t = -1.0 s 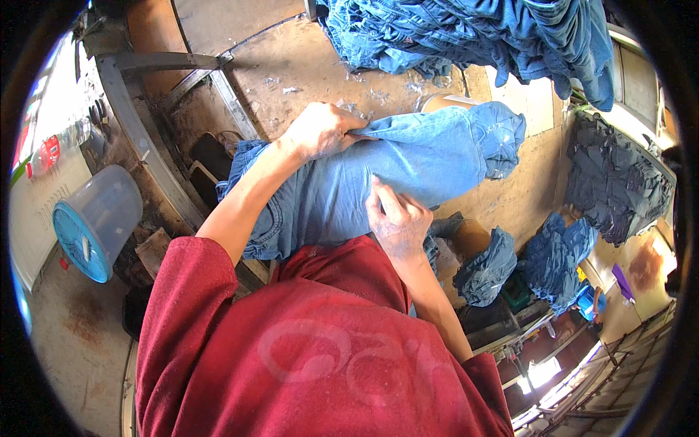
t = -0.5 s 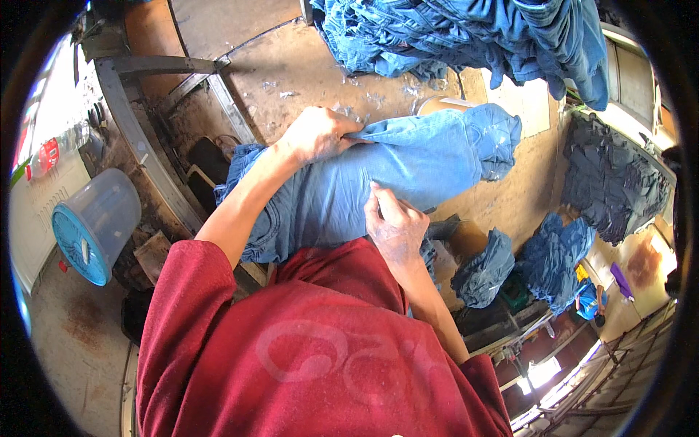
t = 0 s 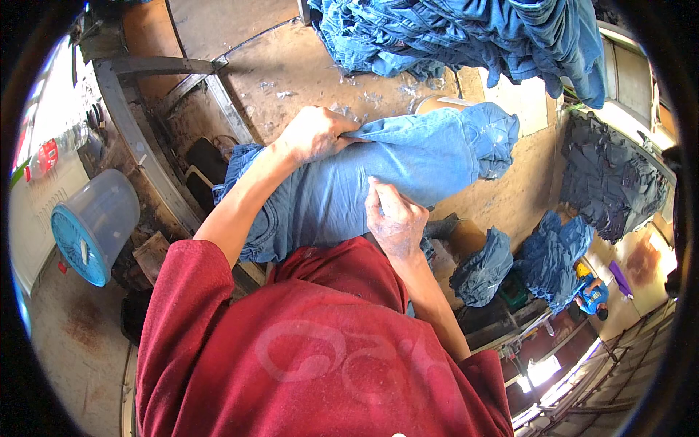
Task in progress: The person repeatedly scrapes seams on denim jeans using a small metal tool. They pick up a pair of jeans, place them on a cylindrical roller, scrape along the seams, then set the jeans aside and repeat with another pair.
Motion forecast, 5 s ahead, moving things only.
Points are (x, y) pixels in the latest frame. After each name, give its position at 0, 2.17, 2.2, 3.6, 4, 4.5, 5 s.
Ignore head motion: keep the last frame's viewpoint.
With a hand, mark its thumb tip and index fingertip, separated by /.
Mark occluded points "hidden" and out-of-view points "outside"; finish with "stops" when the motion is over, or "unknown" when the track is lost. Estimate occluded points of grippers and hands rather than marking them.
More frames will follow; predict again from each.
small white-handled metal scraper: (371, 180) (396, 203) (403, 206) (395, 199) (383, 196) (401, 193) (410, 204)
left hand: (349, 142)/(356, 130) (359, 141)/(353, 120) (360, 137)/(351, 113) (338, 210)/(330, 210) (345, 220)/(343, 218) (342, 203)/(337, 196) (367, 217)/(365, 194)
right hand: (375, 187)/(374, 183) (382, 210)/(392, 196) (387, 204)/(398, 191) (390, 193)/(401, 192) (358, 198)/(358, 203) (376, 193)/(375, 192) (385, 202)/(390, 207)

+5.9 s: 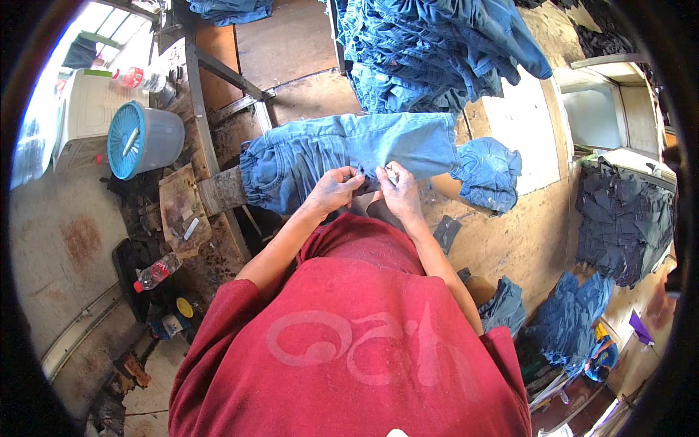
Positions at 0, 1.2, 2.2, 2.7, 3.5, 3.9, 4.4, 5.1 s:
small white-handled metal scraper: (392, 177) (395, 177) (394, 182) (395, 182) (386, 191) (399, 187) (400, 187) (385, 195)
left hand: (365, 177)/(362, 182) (366, 177)/(365, 185) (367, 182)/(365, 186) (366, 185)/(363, 190) (361, 190)/(360, 192) (360, 189)/(359, 192) (354, 192)/(358, 179) (343, 207)/(350, 166)
right hand: (378, 168)/(385, 179) (380, 171)/(385, 184) (379, 178)/(384, 186) (380, 177)/(383, 187) (374, 189)/(375, 187) (375, 187)/(374, 189) (382, 184)/(382, 181) (383, 196)/(387, 191)

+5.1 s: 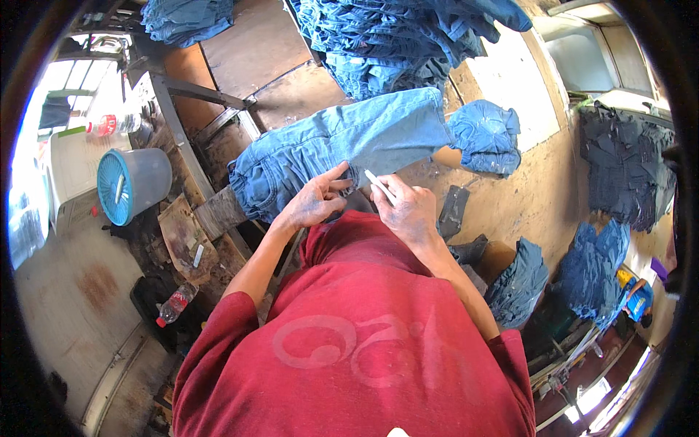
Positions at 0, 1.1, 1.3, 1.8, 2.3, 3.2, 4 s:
small white-handled metal scraper: (380, 186) (377, 188) (394, 173) (383, 171) (386, 180) (378, 154) (383, 162)
left hand: (341, 204)/(341, 160) (332, 210)/(347, 164) (330, 209)/(348, 163) (332, 211)/(349, 162) (334, 211)/(350, 162) (320, 180)/(336, 141) (348, 145)/(340, 140)
right hand: (378, 187)/(382, 181) (370, 188)/(374, 185) (384, 174)/(385, 173) (384, 171)/(380, 168) (387, 174)/(391, 172) (376, 156)/(378, 153) (378, 165)/(383, 157)

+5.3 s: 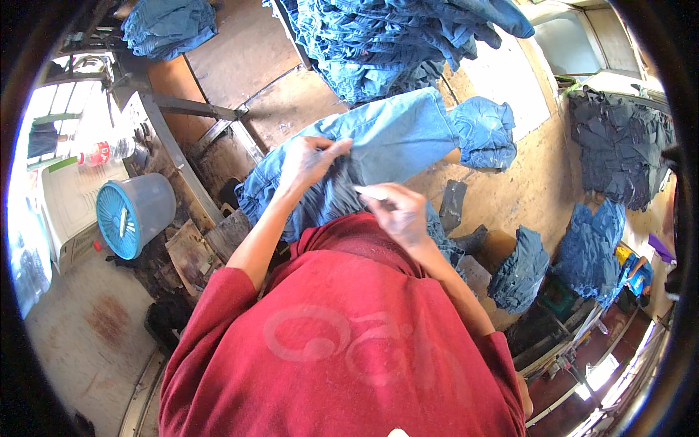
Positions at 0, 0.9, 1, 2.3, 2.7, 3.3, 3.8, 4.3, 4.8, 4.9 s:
blue denim jeans: (352, 158) (346, 164) (348, 164) (368, 146) (367, 143) (408, 118) (431, 93) (348, 166) (326, 178) (324, 177)
left hand: (337, 144)/(330, 147) (292, 221)/(260, 218) (302, 225)/(279, 226) (323, 186)/(277, 163) (372, 202)/(371, 200) (426, 149)/(431, 129) (364, 76)/(393, 61) (230, 182)/(251, 170) (269, 261)/(254, 247) (252, 239)/(228, 228)
right hand: (370, 198)/(371, 194) (453, 138)/(465, 150) (457, 133)/(468, 146) (470, 111)/(471, 126) (481, 101)/(479, 110) (449, 181)/(450, 190) (436, 155)/(452, 145) (297, 236)/(295, 217) (427, 133)/(445, 116) (424, 143)/(441, 132)

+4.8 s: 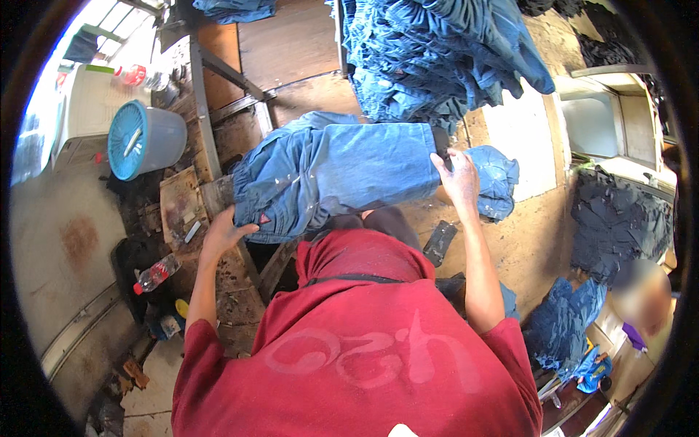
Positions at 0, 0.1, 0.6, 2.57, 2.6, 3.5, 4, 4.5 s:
blue denim jeans: (330, 173) (328, 169) (346, 167) (343, 175) stops
small white-handled metal scraper: hidden hidden hidden (368, 156) (369, 157) (370, 168) (371, 170) (373, 174)
left hand: (252, 232)/(242, 214) (243, 203)/(226, 185) (379, 119)/(365, 121) (389, 108)/(386, 102) stops
right hand: (434, 157)/(454, 147) (429, 167)/(447, 161) (460, 200)/(453, 203) (369, 166)/(369, 157) (370, 169)/(370, 160) (372, 180)/(372, 171) stops

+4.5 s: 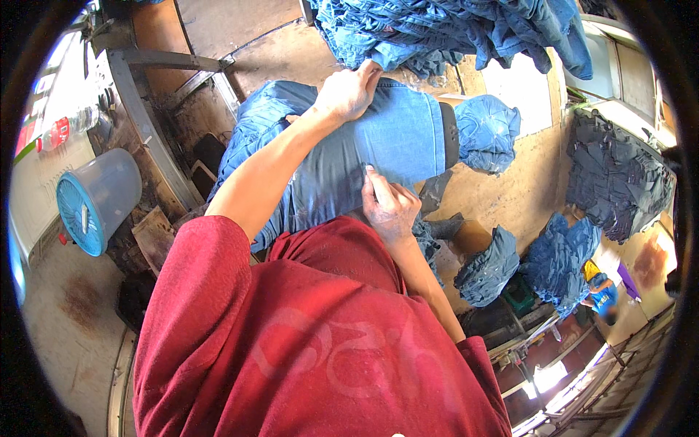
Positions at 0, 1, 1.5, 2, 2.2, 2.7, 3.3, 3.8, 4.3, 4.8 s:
blue denim jeans: (333, 161) (334, 160) (334, 159) (335, 158) (333, 158) (333, 158) (332, 138) (322, 148) (320, 148) (322, 165)
small white-handled metal scraper: (368, 169) (372, 171) (373, 173) (375, 173) (367, 156) (369, 185) (382, 162) (410, 161) (386, 161) (405, 172)
left hand: (376, 77)/(372, 70) (376, 76)/(373, 69) (376, 76)/(372, 70) (378, 76)/(374, 70) (380, 75)/(374, 69) (382, 76)/(374, 69) (338, 170)/(333, 163) (359, 176)/(354, 169) (353, 173)/(348, 168) (379, 186)/(376, 161)
right hand: (372, 179)/(371, 171) (376, 183)/(376, 178) (379, 185)/(377, 177) (380, 183)/(378, 175) (370, 165)/(369, 157) (372, 189)/(375, 180) (381, 158)/(391, 161) (400, 158)/(405, 155) (367, 160)/(361, 163) (383, 169)/(380, 169)

